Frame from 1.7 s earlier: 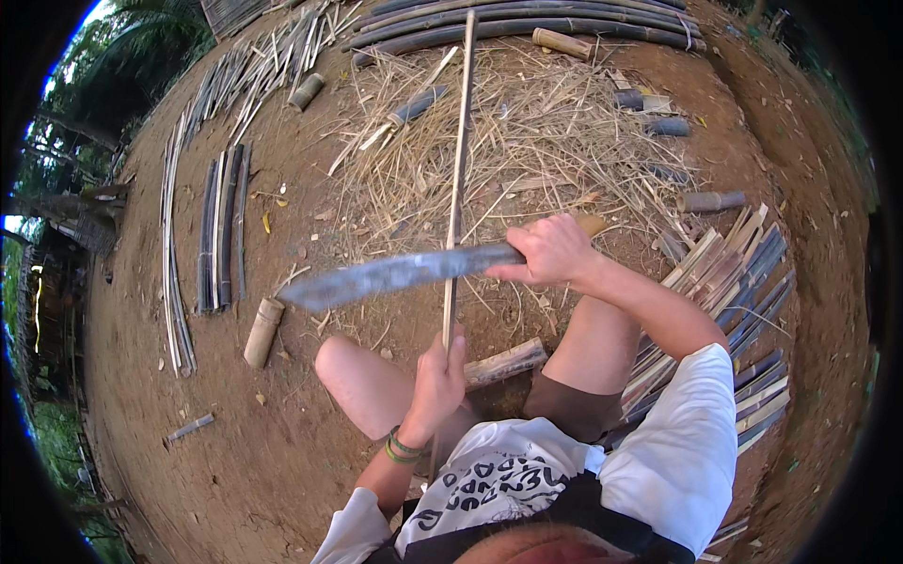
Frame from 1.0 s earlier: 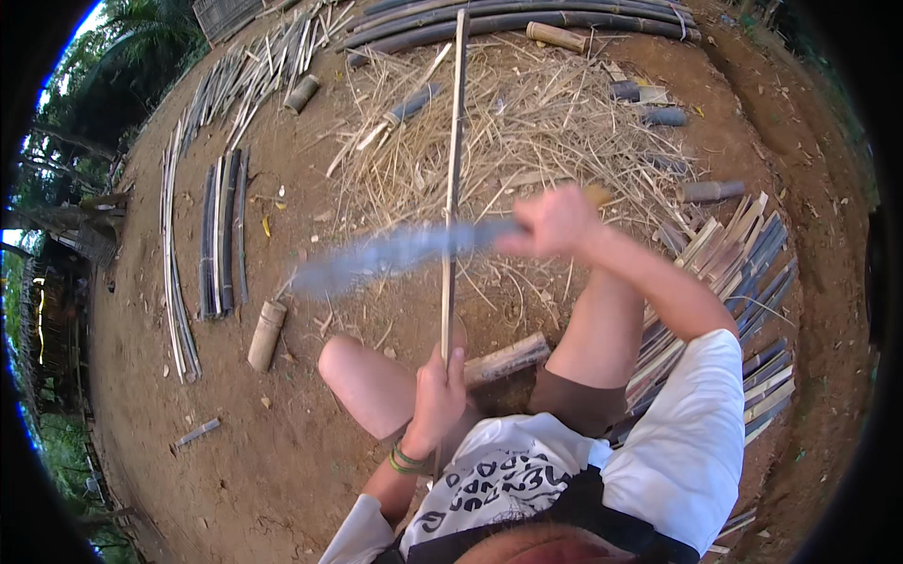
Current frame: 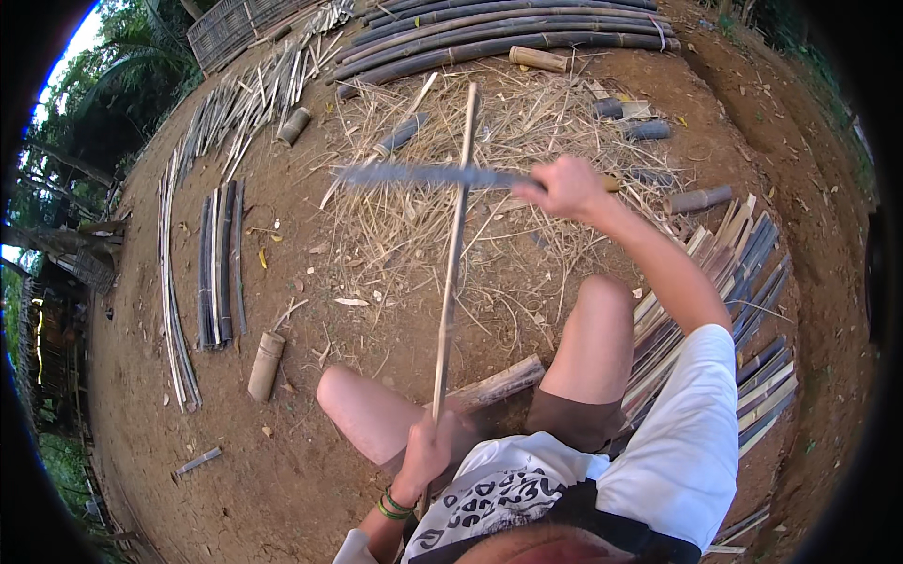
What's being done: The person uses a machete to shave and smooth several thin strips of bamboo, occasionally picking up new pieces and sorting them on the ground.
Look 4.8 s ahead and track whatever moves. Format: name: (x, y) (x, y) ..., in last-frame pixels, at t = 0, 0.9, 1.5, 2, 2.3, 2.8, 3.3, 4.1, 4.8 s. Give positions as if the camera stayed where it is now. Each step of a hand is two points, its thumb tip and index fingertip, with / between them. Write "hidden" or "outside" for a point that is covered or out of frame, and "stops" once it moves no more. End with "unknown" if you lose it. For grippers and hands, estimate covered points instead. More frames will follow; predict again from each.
machete with wooden handle: (473, 176) (449, 222) (503, 196) (401, 283) (405, 231) (403, 259) (406, 239) (545, 103) (426, 239)
long bamboo strip with dark outer skin: (443, 360) (421, 324) (421, 315) (405, 320) (413, 307) (421, 307) (420, 297) stops
left hand: (452, 416)/(456, 405) (439, 421)/(461, 419) (416, 416)/(455, 420) (402, 354)/(423, 375) (412, 354)/(431, 374) (418, 360)/(439, 377) (412, 376)/(433, 386) (408, 376)/(426, 413) (408, 324)/(426, 359)
right hand: (514, 195)/(544, 192) (496, 228)/(526, 204) (494, 171)/(507, 202) (455, 302)/(484, 290) (452, 269)/(484, 261) (459, 272)/(482, 259) (469, 243)/(492, 230) (550, 134)/(558, 169) (465, 258)/(498, 242)

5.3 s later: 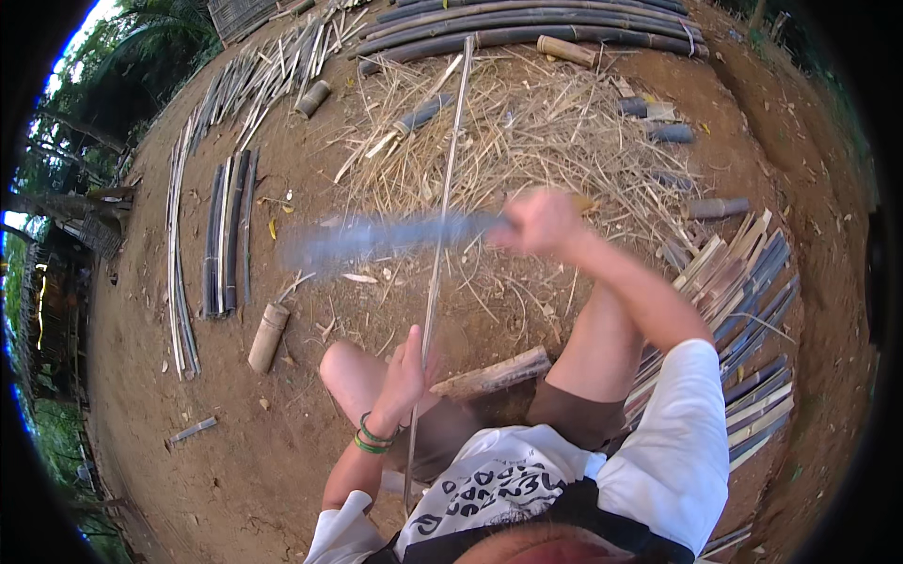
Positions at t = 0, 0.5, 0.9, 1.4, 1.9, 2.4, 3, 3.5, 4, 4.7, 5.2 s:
machete with wooden handle: (444, 228) (485, 178) (473, 152) (585, 92) (449, 197) (467, 153) (499, 121) (557, 95) (505, 143) (532, 168) (529, 174)
long bamboo strip with dark outer skin: (432, 289) (436, 299) (421, 303) (425, 323) (397, 290) (396, 293) (410, 322) (398, 324) (413, 291) (363, 259) (335, 269)
left hand: (414, 329)/(427, 367) (420, 327)/(432, 363) (404, 329)/(416, 362) (405, 361)/(409, 398) (377, 325)/(400, 363) (378, 336)/(398, 377) (387, 342)/(402, 381) (371, 362)/(384, 399) (428, 301)/(405, 321) (350, 275)/(330, 253) (237, 315)/(254, 281)
right hand: (490, 237)/(518, 215) (523, 194)/(552, 183) (491, 171)/(528, 180) (593, 101)/(610, 133) (490, 231)/(513, 237) (487, 186)/(517, 189) (524, 144)/(551, 164) (564, 118)/(580, 146) (464, 171)/(485, 183) (498, 148)/(497, 158) (509, 152)/(504, 160)

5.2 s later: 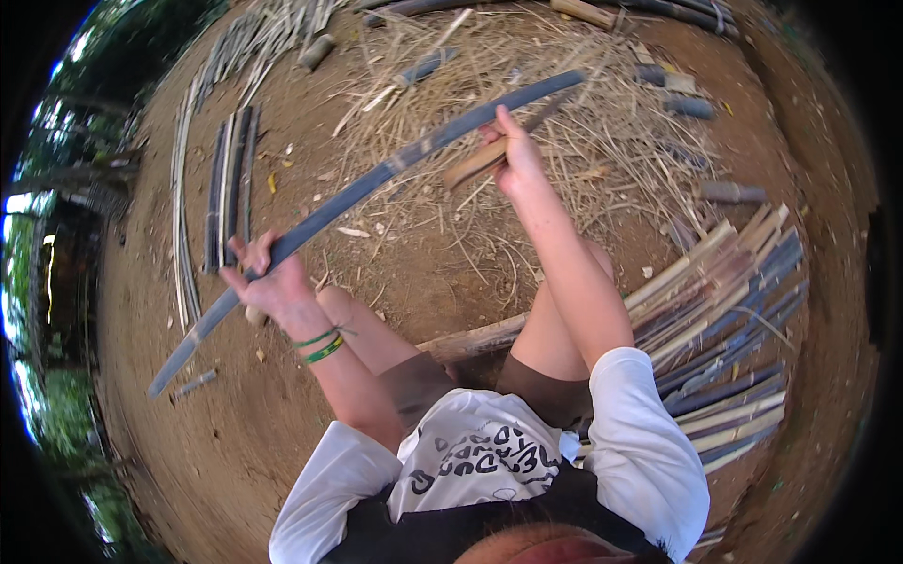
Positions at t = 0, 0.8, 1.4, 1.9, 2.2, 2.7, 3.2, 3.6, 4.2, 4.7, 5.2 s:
machete with wooden handle: (519, 135) (508, 177) (390, 252) (419, 257) (439, 270) (474, 267) (467, 261) (466, 266) (465, 271) (475, 275) (479, 279)
long bamboo strip with dark outer skin: (308, 230) (257, 290) (293, 241) (309, 234) (325, 238) (307, 227) (281, 204) (271, 200) (277, 190) (276, 192) (282, 187)
left hand: (219, 276)/(232, 244) (195, 311)/(240, 280) (202, 288)/(260, 256) (219, 292)/(283, 267) (223, 299)/(284, 282) (202, 271)/(266, 252) (192, 214)/(249, 191) (196, 201)/(243, 185) (198, 185)/(244, 172) (200, 185)/(243, 172) (203, 178)/(245, 167)
right hand: (498, 111)/(494, 119) (505, 201)/(520, 209) (417, 279)/(434, 301) (434, 273)/(448, 294) (445, 280)/(458, 304) (474, 286)/(483, 307) (470, 273)/(478, 299) (467, 281)/(476, 305) (462, 288)/(470, 310) (472, 287)/(477, 312) (476, 293)/(477, 317)

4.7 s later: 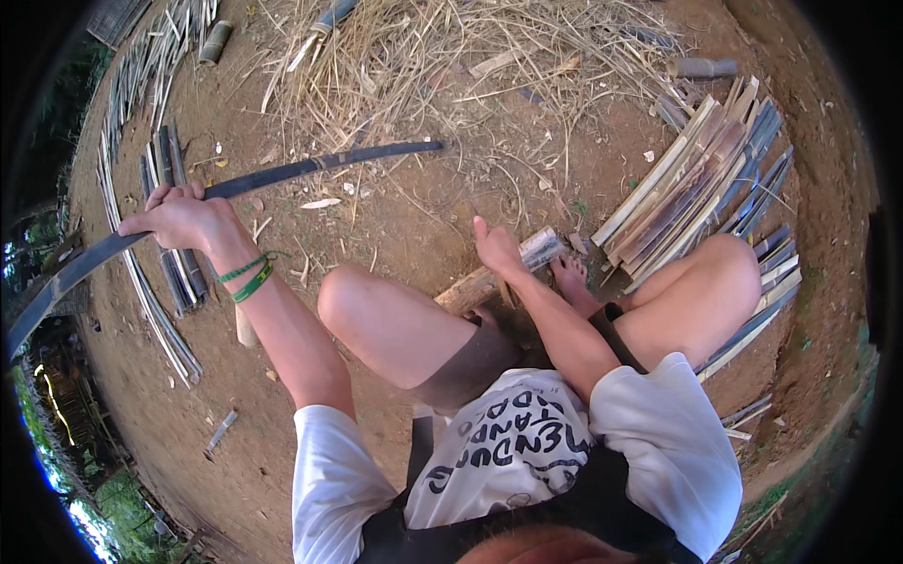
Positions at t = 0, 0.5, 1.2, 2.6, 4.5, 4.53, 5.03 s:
machete with wooden handle: (471, 202) (477, 205) (423, 157) (388, 71) (372, 192) (369, 197) (368, 235)
long bamboo strip with dark outer skin: (214, 193) (220, 183) (174, 174) (192, 347) (269, 324) (254, 327) (250, 311)
left hand: (120, 233)/(165, 188) (120, 222)/(166, 182) (126, 210)/(176, 157) unknown
right hand: (475, 216)/(486, 241) (479, 221)/(487, 247) (430, 209)/(450, 231) (354, 113)/(368, 126) (459, 242)/(480, 242) (451, 253)/(475, 252) (440, 272)/(461, 269)

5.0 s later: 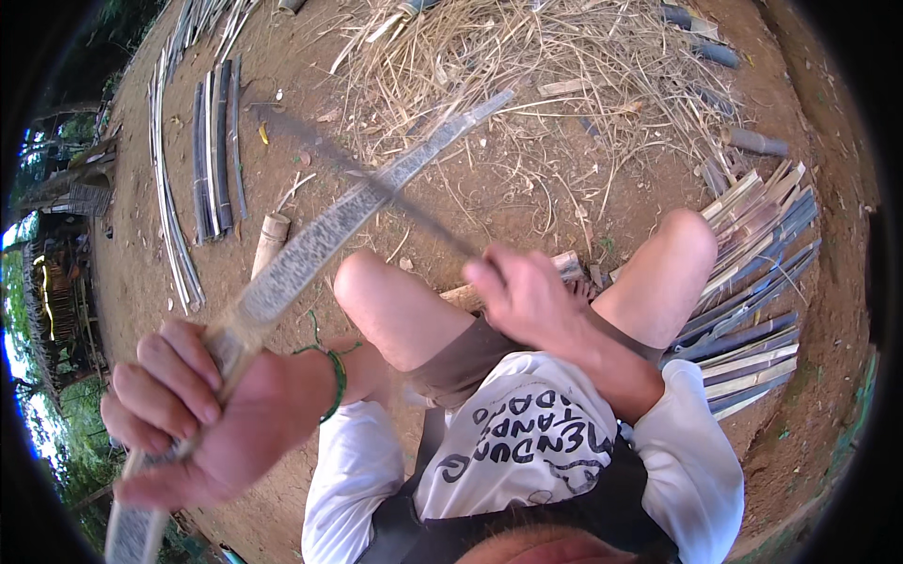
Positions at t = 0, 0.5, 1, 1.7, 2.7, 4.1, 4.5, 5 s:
machete with wooden handle: (416, 214) (421, 222) (517, 153) (443, 200) (483, 143) (329, 143) (318, 149) (317, 168)
long bamboo strip with dark outer skin: (310, 250) (310, 239) (315, 223) (324, 200) (345, 185) (133, 220) (109, 239) (136, 268)
left hand: (132, 512)/(171, 444) (121, 505)/(157, 442) (108, 480)/(152, 425) (90, 465)/(137, 410) (123, 502)/(154, 431) (77, 316)/(95, 236) (65, 330)/(88, 250) (72, 428)/(100, 312)
right hand: (473, 265)/(490, 269) (492, 252)/(510, 253) (525, 195)/(539, 207) (513, 211)/(532, 226) (526, 167)/(532, 180) (398, 202)/(416, 244) (383, 222)/(403, 245) (382, 262)/(425, 256)

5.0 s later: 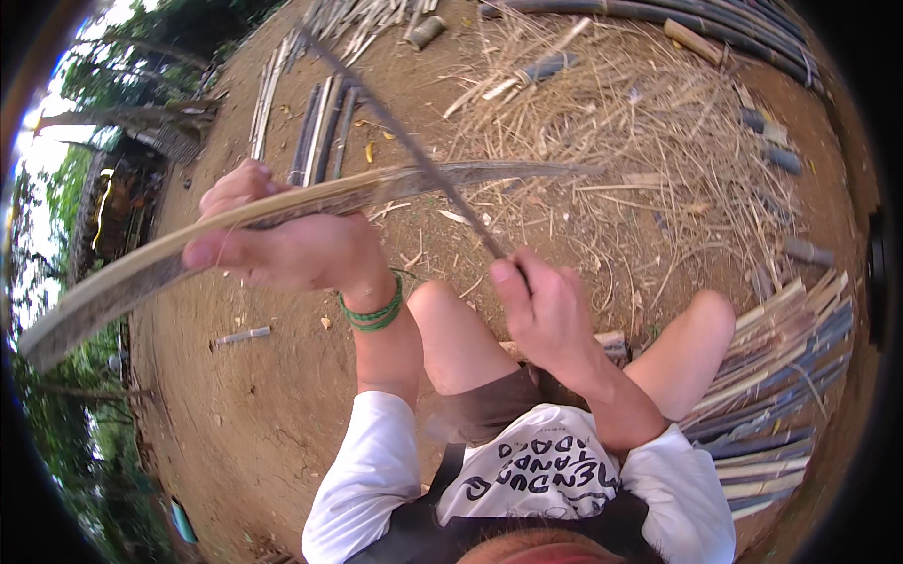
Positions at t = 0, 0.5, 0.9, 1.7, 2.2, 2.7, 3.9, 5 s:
machete with wooden handle: (451, 195) (389, 257) (509, 221) (452, 229) (577, 209) (600, 222) (616, 216) (575, 188)
long bamboo strip with dark outer skin: (317, 200) (341, 218) (373, 202) (403, 197) (438, 180) (448, 180) (465, 137) (360, 129)
left hand: (182, 280)/(256, 217) (183, 325)/(246, 239) (185, 337)/(255, 212) (190, 357)/(231, 203) (179, 328)/(245, 201) (178, 314)/(217, 177) (140, 219)/(212, 142) (100, 150)/(119, 82)
right hand: (483, 276)/(510, 285) (485, 311)/(507, 315) (517, 289)/(528, 296) (511, 293)/(526, 298) (577, 245)/(574, 274) (602, 233)/(595, 263) (613, 227)/(609, 256) (581, 226)/(569, 254)

